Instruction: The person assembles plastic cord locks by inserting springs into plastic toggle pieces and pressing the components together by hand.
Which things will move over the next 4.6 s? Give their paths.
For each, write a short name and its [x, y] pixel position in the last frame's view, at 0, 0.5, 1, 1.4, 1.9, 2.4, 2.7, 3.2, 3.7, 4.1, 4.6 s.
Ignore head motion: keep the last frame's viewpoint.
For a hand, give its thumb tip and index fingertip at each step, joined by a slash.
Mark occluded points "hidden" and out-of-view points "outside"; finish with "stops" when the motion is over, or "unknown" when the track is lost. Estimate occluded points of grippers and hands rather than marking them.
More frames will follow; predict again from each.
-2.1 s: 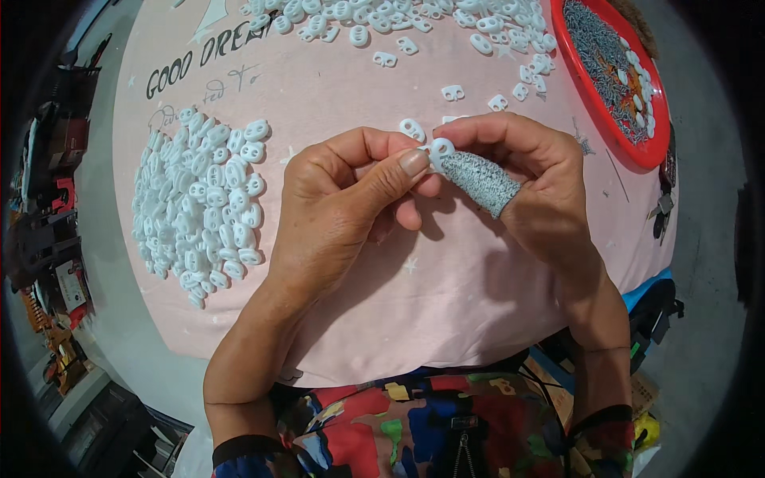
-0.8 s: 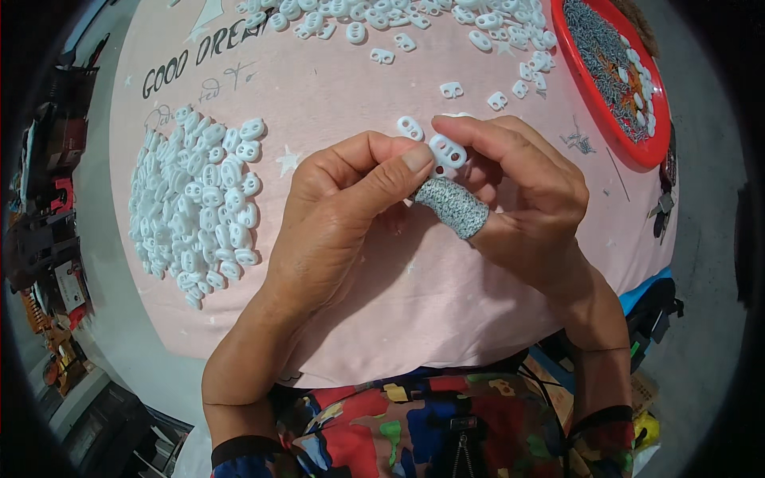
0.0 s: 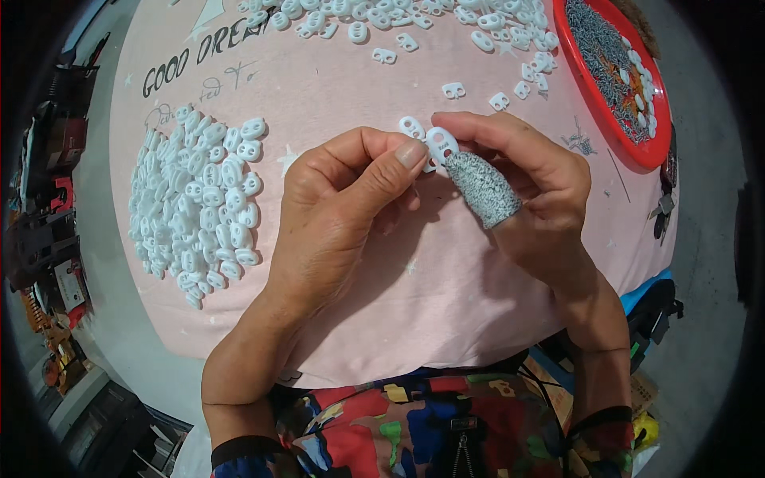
white oval cord lock housing: [441, 145] [440, 145] [437, 146] [445, 150] [449, 162] [452, 165] [445, 168] [452, 170] [447, 179] [446, 190] [444, 199]
white two-hole cord lock plunger: [428, 164] [428, 163] [425, 163] [436, 170] [441, 178] [447, 181] [442, 183] [450, 183] [444, 194] [444, 203] [441, 208]
left hand: [414, 145]/[424, 160] [416, 145]/[422, 158] [412, 139]/[424, 160] [418, 144]/[430, 169] [423, 148]/[433, 171] [426, 146]/[435, 166] [423, 154]/[426, 173] [430, 161]/[431, 177] [436, 172]/[433, 189] [436, 179]/[432, 198] [433, 190]/[429, 205]
right hand: [460, 175]/[446, 124] [457, 179]/[442, 129] [444, 183]/[439, 124] [439, 182]/[446, 122] [441, 186]/[442, 134] [446, 182]/[443, 135] [439, 186]/[435, 137] [444, 185]/[442, 139] [442, 189]/[439, 159] [449, 192]/[458, 180] [452, 201]/[464, 195]

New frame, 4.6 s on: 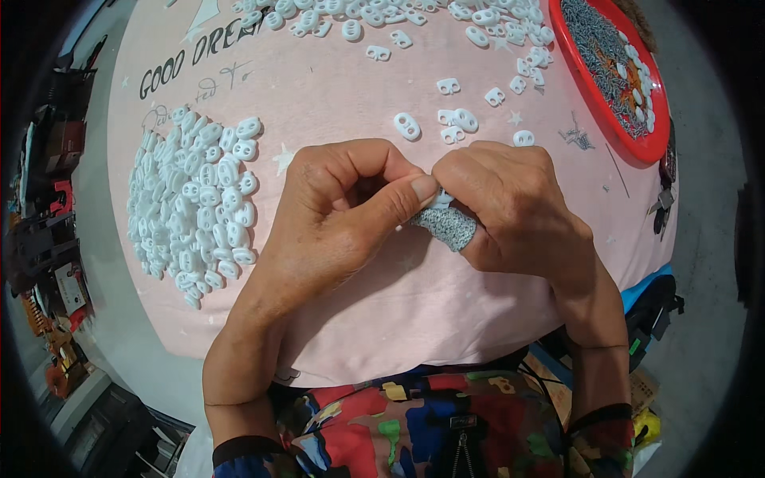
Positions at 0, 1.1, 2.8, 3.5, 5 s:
white oval cord lock housing: [441, 195] [442, 172] hidden hidden hidden
white two-hole cord lock plunger: [439, 204] [438, 186] hidden hidden hidden
white oval cord lock housing: [408, 125] [408, 125] [428, 148] [416, 132] [416, 132]
left hand: [430, 186]/[426, 201] [424, 162]/[429, 180] [397, 159]/[420, 134] [398, 137]/[401, 124] [423, 146]/[434, 134]
right hand: [450, 197]/[461, 191] [448, 176]/[451, 157] [563, 106]/[555, 77] [602, 121]/[598, 99] [564, 119]/[547, 107]

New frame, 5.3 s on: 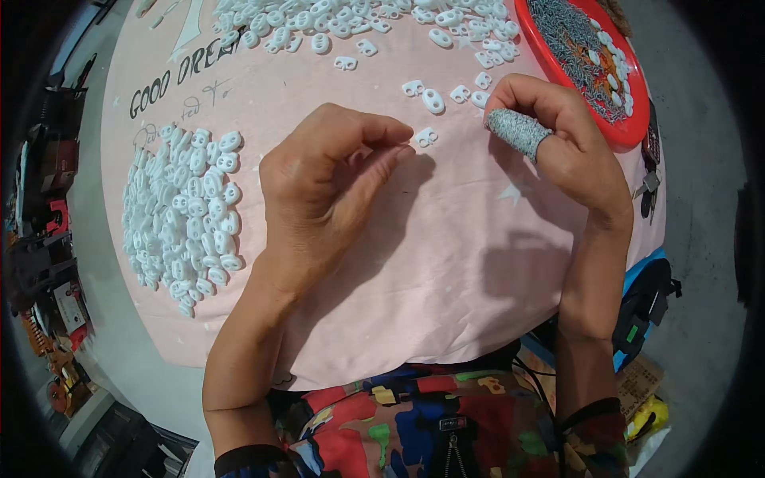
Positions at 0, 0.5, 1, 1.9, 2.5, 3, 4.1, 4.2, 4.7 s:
white two-hole cord lock plunger: hidden [392, 147] [391, 155] [398, 162] stops
small metal coil spring: hidden hidden hidden hidden hidden hidden [516, 119] [521, 121] [493, 129]
right hand: [508, 125]/[497, 126] [549, 136]/[508, 113] [525, 129]/[520, 120] [580, 120]/[564, 98] [571, 136]/[553, 116] [576, 138]/[545, 117] [544, 128]/[530, 114] [547, 131]/[527, 117] [539, 140]/[515, 122]

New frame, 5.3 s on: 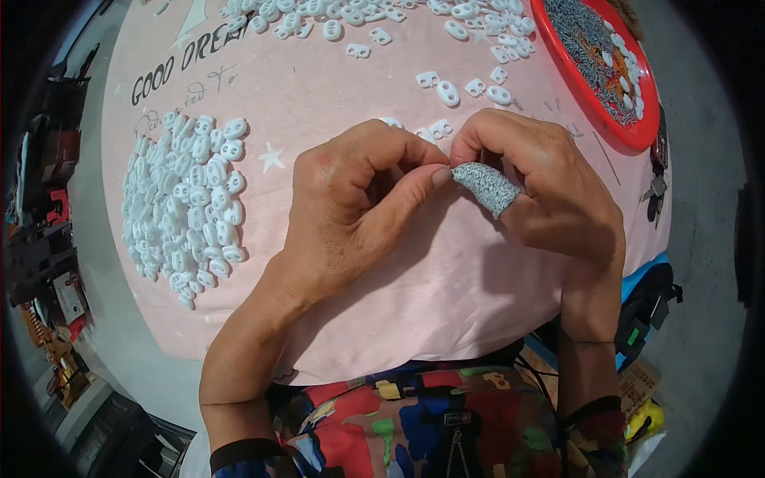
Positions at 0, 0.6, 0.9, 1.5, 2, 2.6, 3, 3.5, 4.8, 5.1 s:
white two-hole cord lock plunger: hidden hidden hidden hidden hidden hidden hidden [393, 129] [405, 145] [402, 142]
small metal coil spring: [452, 168] [442, 156] [438, 153] hidden hidden hidden hidden [438, 135] [416, 155] [416, 151]
left hand: [432, 177]/[430, 165] [424, 155]/[421, 159] [422, 155]/[419, 156] [415, 143]/[413, 161] [427, 149]/[427, 158] [405, 159]/[415, 146] [407, 164]/[411, 148] [385, 133]/[390, 130] [396, 148]/[396, 134] [393, 145]/[394, 130]
right hand: [478, 175]/[478, 157] [461, 173]/[458, 148] [459, 174]/[459, 149] [531, 136]/[555, 140] [465, 170]/[461, 144] [583, 326]/[578, 319] [657, 374]/[642, 367] [453, 145]/[449, 129] [433, 162]/[433, 144] [434, 160]/[434, 143]

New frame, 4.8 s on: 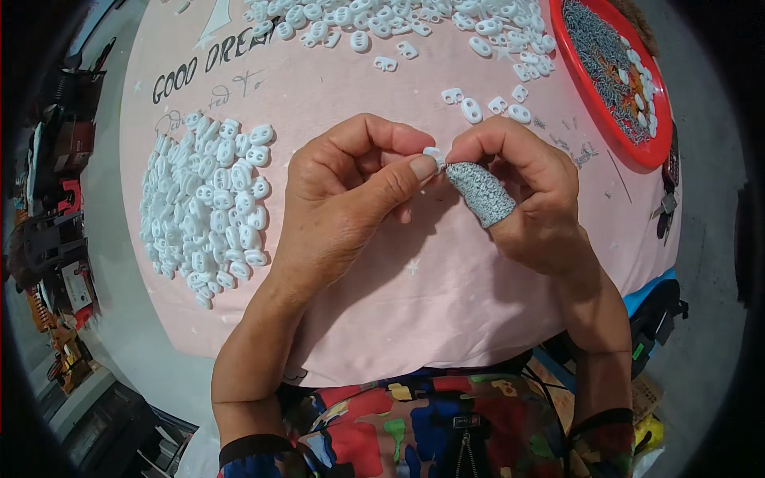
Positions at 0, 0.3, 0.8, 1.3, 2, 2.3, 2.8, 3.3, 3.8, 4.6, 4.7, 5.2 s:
white two-hole cord lock plunger: [432, 160] [429, 157] [431, 159] [434, 163] [435, 157] [433, 157] [434, 159] [428, 148] [435, 158] [473, 138] [472, 136] [483, 118]
small metal coil spring: [441, 170] [441, 166] [439, 166] [442, 163] [446, 159] [445, 160] [445, 155] [444, 150] hidden hidden hidden hidden
left hand: [423, 162]/[423, 148] [421, 160]/[422, 145] [422, 164]/[423, 152] [431, 170]/[428, 159] [429, 156]/[433, 143] [432, 158]/[438, 167] [429, 162]/[436, 172] [423, 149]/[430, 161] [434, 161]/[438, 172] [382, 125]/[382, 124] [398, 154]/[396, 128] [413, 150]/[417, 131]
right hand: [456, 177]/[459, 161] [458, 175]/[459, 159] [460, 177]/[461, 161] [470, 177]/[462, 165] [459, 173]/[463, 157] [460, 175]/[466, 159] [459, 174]/[465, 163] [468, 175]/[469, 153] [465, 175]/[466, 162] [483, 158]/[468, 133] [489, 143]/[476, 116] [506, 134]/[476, 114]

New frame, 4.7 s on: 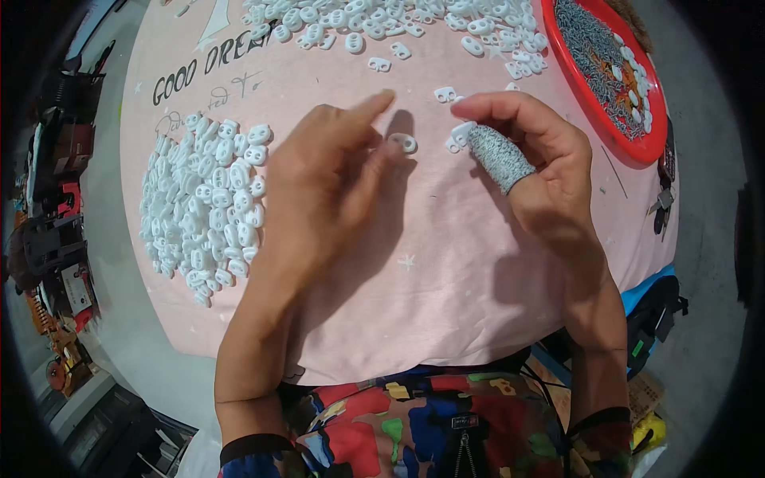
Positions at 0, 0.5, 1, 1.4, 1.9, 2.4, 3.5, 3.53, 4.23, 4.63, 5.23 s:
white oval cord lock housing: [403, 143] [409, 141] [409, 145] [416, 150] [424, 153] [424, 155] [423, 158] [422, 158] [437, 171] [436, 181] [440, 167]
white two-hole cord lock plunger: [465, 133] [475, 115] [468, 128] [464, 133] [456, 138] [450, 143] [439, 166] [438, 167] [442, 189] [441, 197] [444, 185]
small metal coil spring: hidden hidden [459, 142] [452, 147] [442, 146] [439, 151] hidden hidden hidden hidden hidden
left hand: [393, 152]/[391, 126] [407, 147]/[411, 129] [405, 141]/[414, 129] [414, 152]/[421, 138] [420, 157]/[428, 142] [423, 165]/[427, 137] [415, 152]/[421, 142] [414, 151]/[419, 142] [417, 154]/[428, 178] [427, 168]/[419, 195] [431, 173]/[432, 180]
right hand: [482, 139]/[468, 113] [498, 130]/[469, 112] [484, 135]/[461, 119] [476, 136]/[461, 125] [470, 146]/[461, 126] [458, 153]/[455, 134] [451, 170]/[441, 156] [450, 173]/[439, 153] [443, 206]/[435, 155] [446, 206]/[432, 161] [439, 201]/[439, 148]

